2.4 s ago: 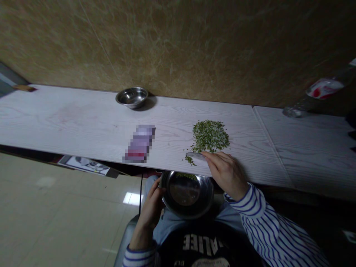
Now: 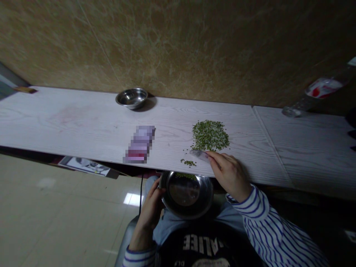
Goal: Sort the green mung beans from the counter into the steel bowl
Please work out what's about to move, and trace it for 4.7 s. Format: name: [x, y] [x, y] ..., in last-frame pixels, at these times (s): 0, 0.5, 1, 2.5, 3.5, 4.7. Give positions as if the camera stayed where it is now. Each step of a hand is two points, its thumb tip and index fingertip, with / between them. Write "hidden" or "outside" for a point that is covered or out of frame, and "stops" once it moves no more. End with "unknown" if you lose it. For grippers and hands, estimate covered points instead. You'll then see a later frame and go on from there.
clear plastic protractor: [200, 155] [193, 155] [200, 152] [194, 152] [189, 149] [196, 157]
right hand: [210, 158]/[203, 153] [202, 158]/[196, 153] [210, 155]/[203, 148] [203, 154]/[196, 149] [198, 150]/[191, 146] [207, 159]/[200, 153]

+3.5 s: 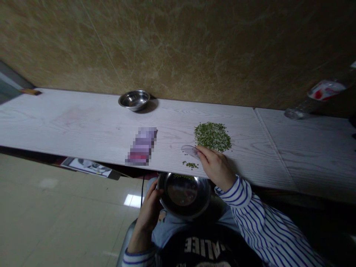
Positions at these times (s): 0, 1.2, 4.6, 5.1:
clear plastic protractor: [191, 151] [198, 159] [213, 138] [219, 135]
large steel bowl: [184, 194] [186, 193] hidden [206, 197]
right hand: [200, 153]/[193, 148] [209, 162]/[202, 156] [222, 138]/[216, 133] [226, 135]/[220, 131]

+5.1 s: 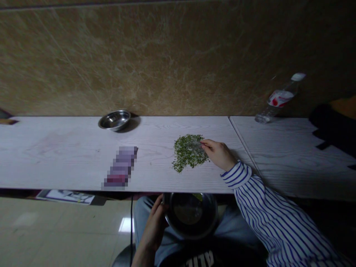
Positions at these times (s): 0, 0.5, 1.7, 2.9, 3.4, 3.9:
clear plastic protractor: [196, 147] [205, 129] [208, 140] [205, 151] [206, 154] [210, 157]
large steel bowl: [191, 213] [192, 214] [196, 215] stops
left hand: [167, 204]/[168, 193] [168, 204]/[169, 192] [173, 206]/[172, 194] stops
right hand: [203, 146]/[197, 143] [207, 128]/[205, 126] [207, 140]/[207, 137] [206, 151]/[204, 149] [208, 154]/[205, 151] [212, 155]/[208, 153]

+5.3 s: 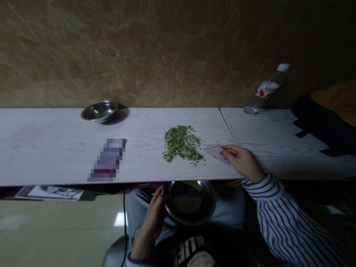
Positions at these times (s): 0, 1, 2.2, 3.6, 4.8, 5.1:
clear plastic protractor: [217, 154] [218, 164] [215, 162] [214, 162] [205, 164] [202, 164]
right hand: [222, 152]/[219, 149] [226, 163]/[221, 160] [222, 162]/[217, 158] [221, 162]/[216, 158] [214, 163]/[208, 160] [212, 164]/[206, 161]

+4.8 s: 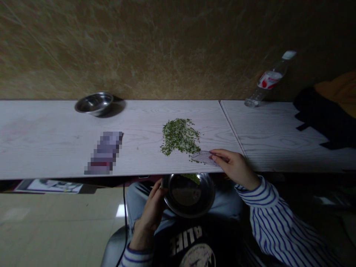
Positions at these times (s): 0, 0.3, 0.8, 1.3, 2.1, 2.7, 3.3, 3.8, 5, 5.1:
clear plastic protractor: [204, 157] [201, 158] [197, 163] [204, 160] [205, 154] [205, 155] [204, 157] [202, 154] [199, 152] [198, 152]
right hand: [212, 156]/[207, 153] [210, 157]/[205, 154] [205, 161]/[199, 158] [212, 160]/[208, 155] [213, 154]/[208, 150] [212, 155]/[207, 151] [213, 156]/[208, 152] [210, 154]/[204, 150] [206, 152]/[201, 149] [206, 152]/[200, 148]

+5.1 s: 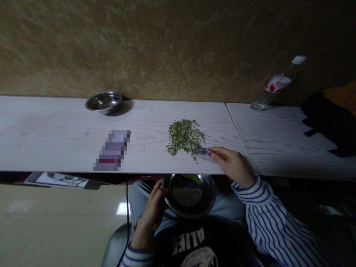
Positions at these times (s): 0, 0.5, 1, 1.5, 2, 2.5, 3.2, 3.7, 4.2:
clear plastic protractor: [204, 154] [205, 157] [202, 162] [200, 158] [191, 169] [204, 160] [206, 152] [208, 157] [208, 163]
right hand: [212, 153]/[206, 150] [214, 156]/[208, 153] [211, 162]/[204, 159] [209, 158]/[203, 154] [202, 168]/[194, 164] [213, 160]/[208, 155] [213, 152]/[207, 147] [216, 157]/[211, 153] [217, 164]/[212, 159]

